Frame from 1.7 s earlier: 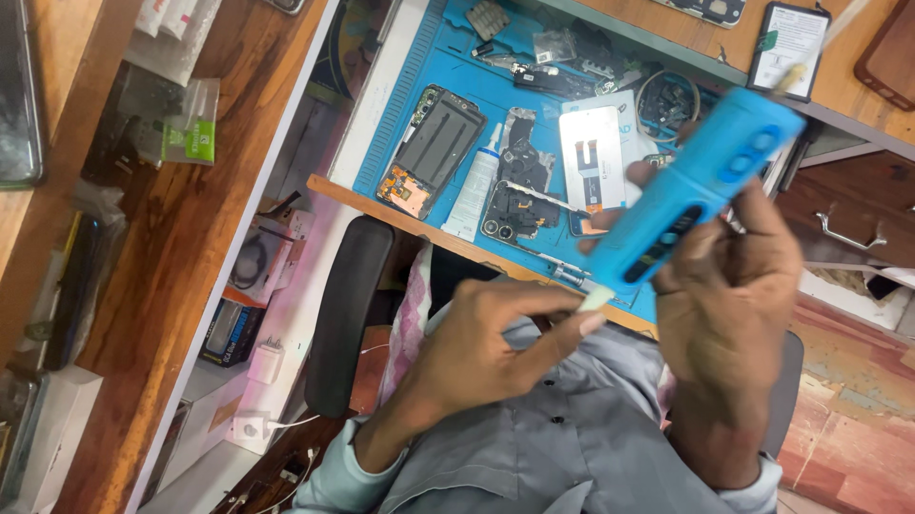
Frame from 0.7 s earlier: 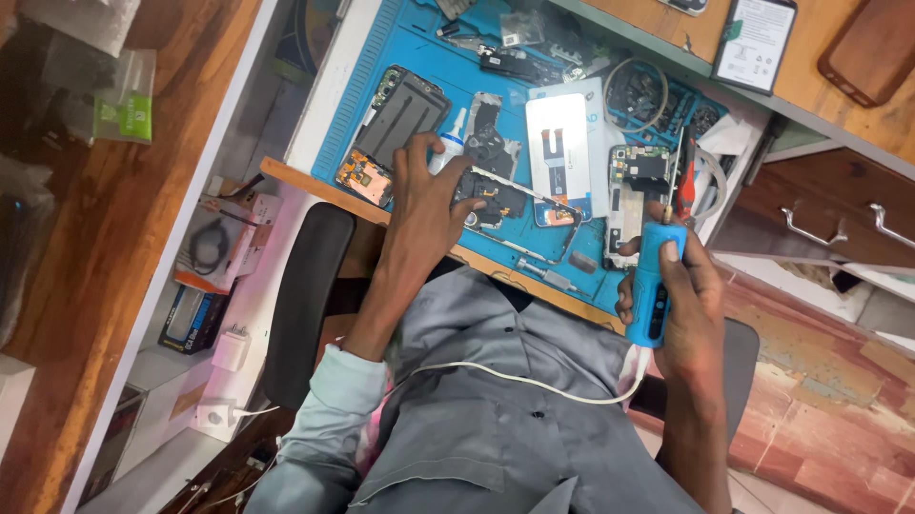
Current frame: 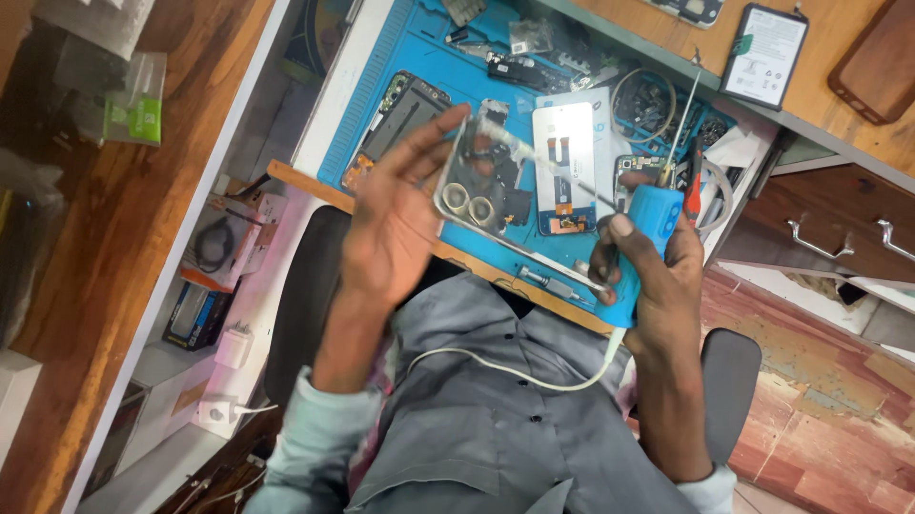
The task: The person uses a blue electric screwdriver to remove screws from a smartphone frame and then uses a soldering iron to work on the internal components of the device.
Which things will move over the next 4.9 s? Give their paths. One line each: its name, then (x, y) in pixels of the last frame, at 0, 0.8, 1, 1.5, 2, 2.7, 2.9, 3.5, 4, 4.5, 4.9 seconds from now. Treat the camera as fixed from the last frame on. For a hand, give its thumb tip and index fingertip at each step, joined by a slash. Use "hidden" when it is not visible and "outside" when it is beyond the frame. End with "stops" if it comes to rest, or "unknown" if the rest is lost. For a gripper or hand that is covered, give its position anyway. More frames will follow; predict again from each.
blue electric rotary tool: (639, 254) (604, 346) (611, 349) (611, 352) (601, 352) (602, 348) (602, 350) (603, 350) (584, 344) (566, 280) (550, 267)
smartphone frame with camera rings: (526, 210) (443, 180) (450, 178) (452, 182) (448, 191) (451, 200) (454, 208) (462, 208) (432, 210) (396, 159) (347, 176)
left hand: (376, 195)/(458, 118) (535, 219)/(550, 169) (537, 221)/(552, 174) (540, 218)/(552, 179) (527, 209)/(543, 183) (523, 208)/(536, 177) (525, 208)/(538, 177) (536, 213)/(545, 178) (471, 208)/(500, 169) (437, 150)/(456, 127) (394, 146)/(401, 127)
right hand: (613, 223)/(626, 182) (599, 349)/(579, 268) (610, 349)/(587, 269) (612, 347)/(588, 274) (600, 339)/(580, 272) (595, 340)/(579, 268) (595, 343)/(580, 269) (590, 342)/(584, 270) (574, 333)/(562, 260) (576, 258)/(555, 212) (515, 314)/(541, 202)

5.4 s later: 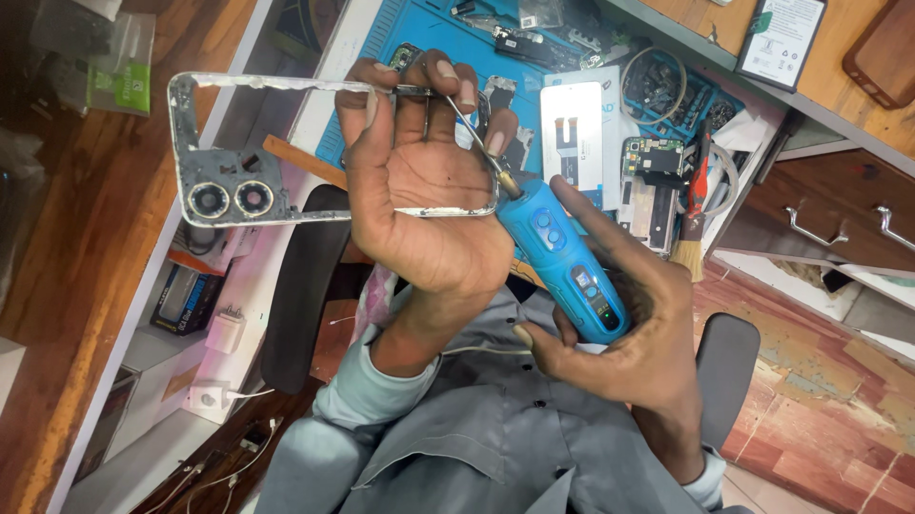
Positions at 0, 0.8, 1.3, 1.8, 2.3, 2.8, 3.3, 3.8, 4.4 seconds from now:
blue electric rotary tool: (562, 257) (556, 249) (564, 251) (526, 216) (485, 162) (472, 166) (448, 173) (314, 125) (185, 312)
smartphone frame with camera rings: (335, 151) (305, 170) (306, 156) (273, 126) (323, 148) (306, 185) (263, 243) (63, 210) outside
white charging cable: (493, 351) (493, 351) (493, 351) (499, 358) (504, 377) (501, 366) (496, 366) (490, 379) (440, 372)
left hand: (372, 116)/(396, 101) (347, 137)/(373, 115) (341, 126)/(376, 114) (289, 96)/(330, 70) (446, 107)/(408, 90) (448, 117)/(393, 107) (420, 136)/(355, 130) (243, 73)/(114, 47) (232, 264)/outside
right hand: (529, 328)/(565, 189) (534, 320)/(561, 188) (537, 287)/(595, 228) (572, 294)/(586, 220) (564, 277)/(582, 239) (559, 268)/(570, 231) (549, 275)/(556, 232) (591, 282)/(600, 218) (523, 227)/(500, 209)

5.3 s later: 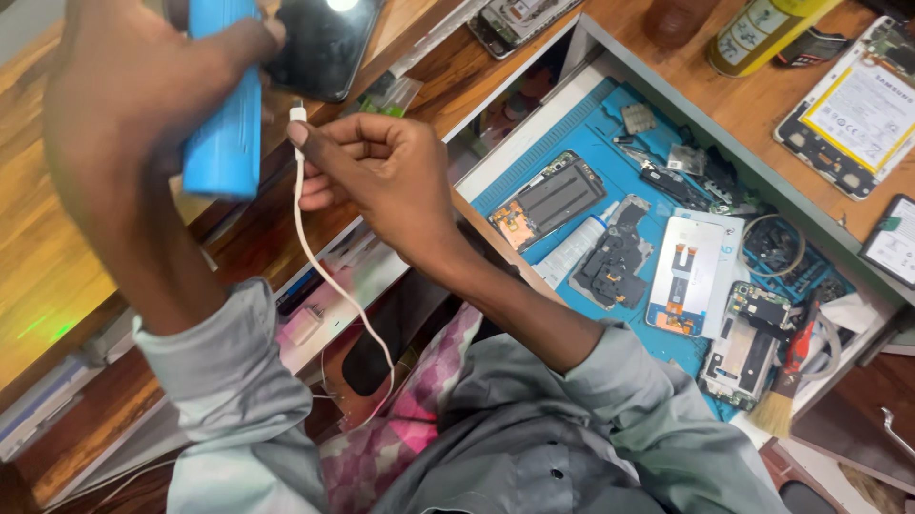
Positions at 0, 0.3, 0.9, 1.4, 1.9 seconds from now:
blue electric rotary tool: (223, 89) (233, 101) (256, 75) (274, 83) (172, 213)
white charging cable: (343, 293) (357, 281) (340, 285) (364, 273) (310, 268)
black smartphone: (326, 40) (332, 45) (328, 50) (344, 52) (274, 15)
left hand: (270, 32)/(228, 4) (273, 56)/(214, 15) (296, 49)/(254, 6) (255, 24)/outside (127, 129)/(125, 71)
right hand: (307, 134)/(307, 147) (321, 129)/(322, 141) (304, 118)/(290, 124) (339, 137)/(343, 109) (264, 101)/(281, 39)

